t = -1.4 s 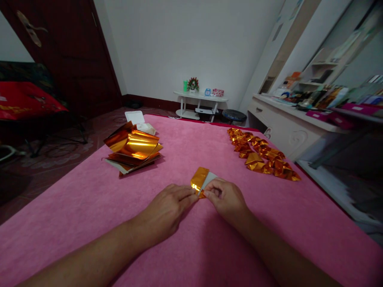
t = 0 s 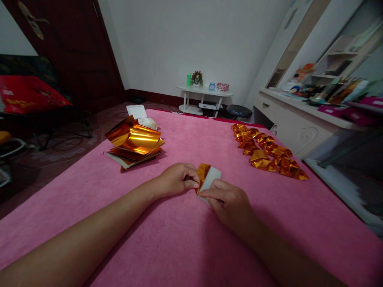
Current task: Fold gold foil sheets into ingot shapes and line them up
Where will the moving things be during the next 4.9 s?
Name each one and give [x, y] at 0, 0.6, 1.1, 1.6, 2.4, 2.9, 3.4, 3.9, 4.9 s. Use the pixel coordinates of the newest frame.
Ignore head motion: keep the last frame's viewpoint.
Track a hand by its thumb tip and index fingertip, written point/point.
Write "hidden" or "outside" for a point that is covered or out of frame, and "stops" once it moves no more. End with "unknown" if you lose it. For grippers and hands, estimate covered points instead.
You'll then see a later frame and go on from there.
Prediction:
left hand: [197, 185]/[198, 189] [196, 186]/[199, 188] [195, 186]/[199, 187] [196, 182]/[199, 185] [199, 184]/[199, 179] [196, 190]/[201, 184] [200, 194]/[201, 188] [189, 191]/[202, 195] [187, 201]/[203, 195]
right hand: [209, 196]/[199, 196] [209, 197]/[202, 201] [207, 205]/[194, 198] [208, 207]/[198, 211] [207, 205]/[195, 206] [212, 214]/[195, 206] [223, 209]/[206, 200] [217, 200]/[207, 195] [209, 190]/[211, 194]

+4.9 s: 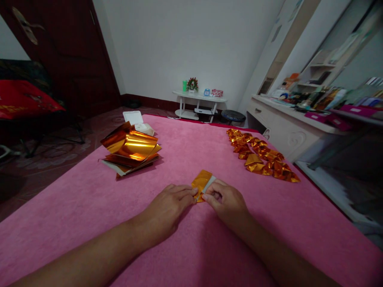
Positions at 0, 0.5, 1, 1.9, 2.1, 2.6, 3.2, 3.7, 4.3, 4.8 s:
left hand: [184, 207]/[201, 201] [188, 209]/[205, 203] [186, 208]/[204, 200] [191, 215]/[205, 203] [191, 215]/[205, 203] [193, 216]/[207, 206] [194, 217]/[207, 204] [194, 218]/[209, 204] [196, 219]/[210, 206] [196, 218]/[212, 206]
right hand: [206, 195]/[208, 199] [208, 195]/[209, 199] [206, 196]/[208, 198] [209, 195]/[206, 195] [209, 195]/[207, 194] [209, 196]/[206, 195] [211, 194]/[207, 196] [209, 193]/[207, 195] [210, 213]/[206, 204] [215, 205]/[211, 205]

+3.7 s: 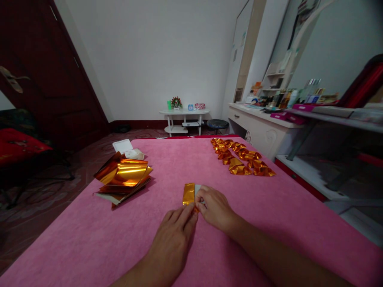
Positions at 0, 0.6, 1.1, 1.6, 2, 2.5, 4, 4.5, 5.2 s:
gold foil sheet with white backing: [192, 195] [194, 195] [194, 195] [193, 196] [202, 204] [200, 197] [199, 202] [201, 219] [193, 229]
left hand: [189, 230]/[200, 213] [190, 230]/[201, 215] [190, 229]/[203, 214] [196, 226]/[202, 218] [194, 223]/[198, 222] [190, 221]/[199, 219] [195, 217]/[196, 219] [191, 212]/[189, 214] [194, 216]/[199, 219]
right hand: [200, 203]/[199, 205] [202, 221]/[198, 213] [205, 213]/[203, 213] [188, 183]/[188, 175] [205, 191]/[203, 191] [200, 215]/[197, 218] [203, 188]/[199, 181] [212, 212]/[208, 209] [210, 224]/[202, 227]

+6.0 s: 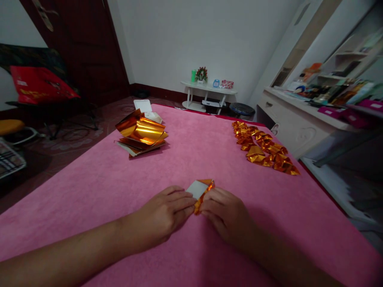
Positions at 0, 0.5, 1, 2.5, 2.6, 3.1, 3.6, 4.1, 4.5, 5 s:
gold foil sheet with white backing: [200, 193] [199, 193] [200, 193] [202, 194] [203, 194] [200, 189] [196, 185] stops
left hand: [190, 214]/[200, 211] [185, 216]/[200, 208] [186, 218]/[202, 211] [188, 221]/[202, 215] [188, 222]/[202, 215] [192, 220]/[205, 214] [197, 219]/[209, 217] [190, 206]/[195, 203] [193, 203]/[200, 203] [196, 194]/[197, 198]
right hand: [205, 211]/[202, 217] [207, 204]/[206, 210] [205, 203]/[207, 211] [218, 220]/[208, 221] [224, 224]/[214, 226] [210, 182]/[207, 175] [208, 196]/[202, 203] [213, 204]/[204, 206] [208, 199]/[201, 203] [209, 199]/[201, 204]

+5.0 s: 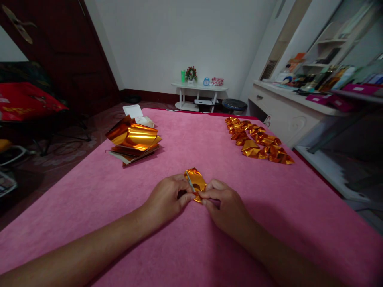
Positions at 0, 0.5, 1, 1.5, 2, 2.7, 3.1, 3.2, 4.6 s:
left hand: [194, 195]/[196, 199] [195, 195]/[200, 201] [192, 193]/[191, 197] [194, 193]/[191, 197] [195, 194]/[193, 189] [199, 196]/[206, 195] [198, 196]/[206, 193] [197, 195]/[206, 192] [174, 194]/[192, 195]
right hand: [208, 199]/[200, 205] [208, 200]/[201, 206] [207, 199]/[202, 207] [206, 198]/[203, 207] [206, 198]/[202, 206] [205, 198]/[196, 198] [208, 203]/[202, 211] [213, 208]/[208, 217] [207, 187]/[203, 189]

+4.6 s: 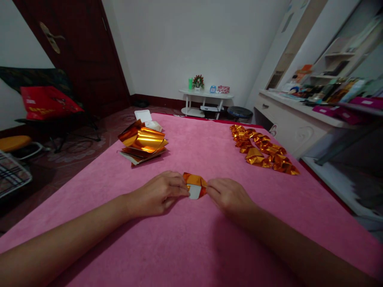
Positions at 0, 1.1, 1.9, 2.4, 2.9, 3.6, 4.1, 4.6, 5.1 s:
left hand: [178, 196]/[195, 198] [186, 187]/[188, 175] [189, 197]/[191, 195] [188, 184]/[187, 192] [186, 182]/[184, 185] [189, 183]/[188, 178] [197, 176]/[197, 177] [196, 178]/[200, 177] [196, 178]/[201, 175]
right hand: [210, 191]/[206, 194] [210, 189]/[207, 189] [208, 192]/[202, 192] [207, 182]/[207, 190] [205, 180]/[207, 184] [203, 183]/[205, 184] [208, 182]/[208, 180] [208, 180]/[213, 174] [207, 182]/[208, 182]

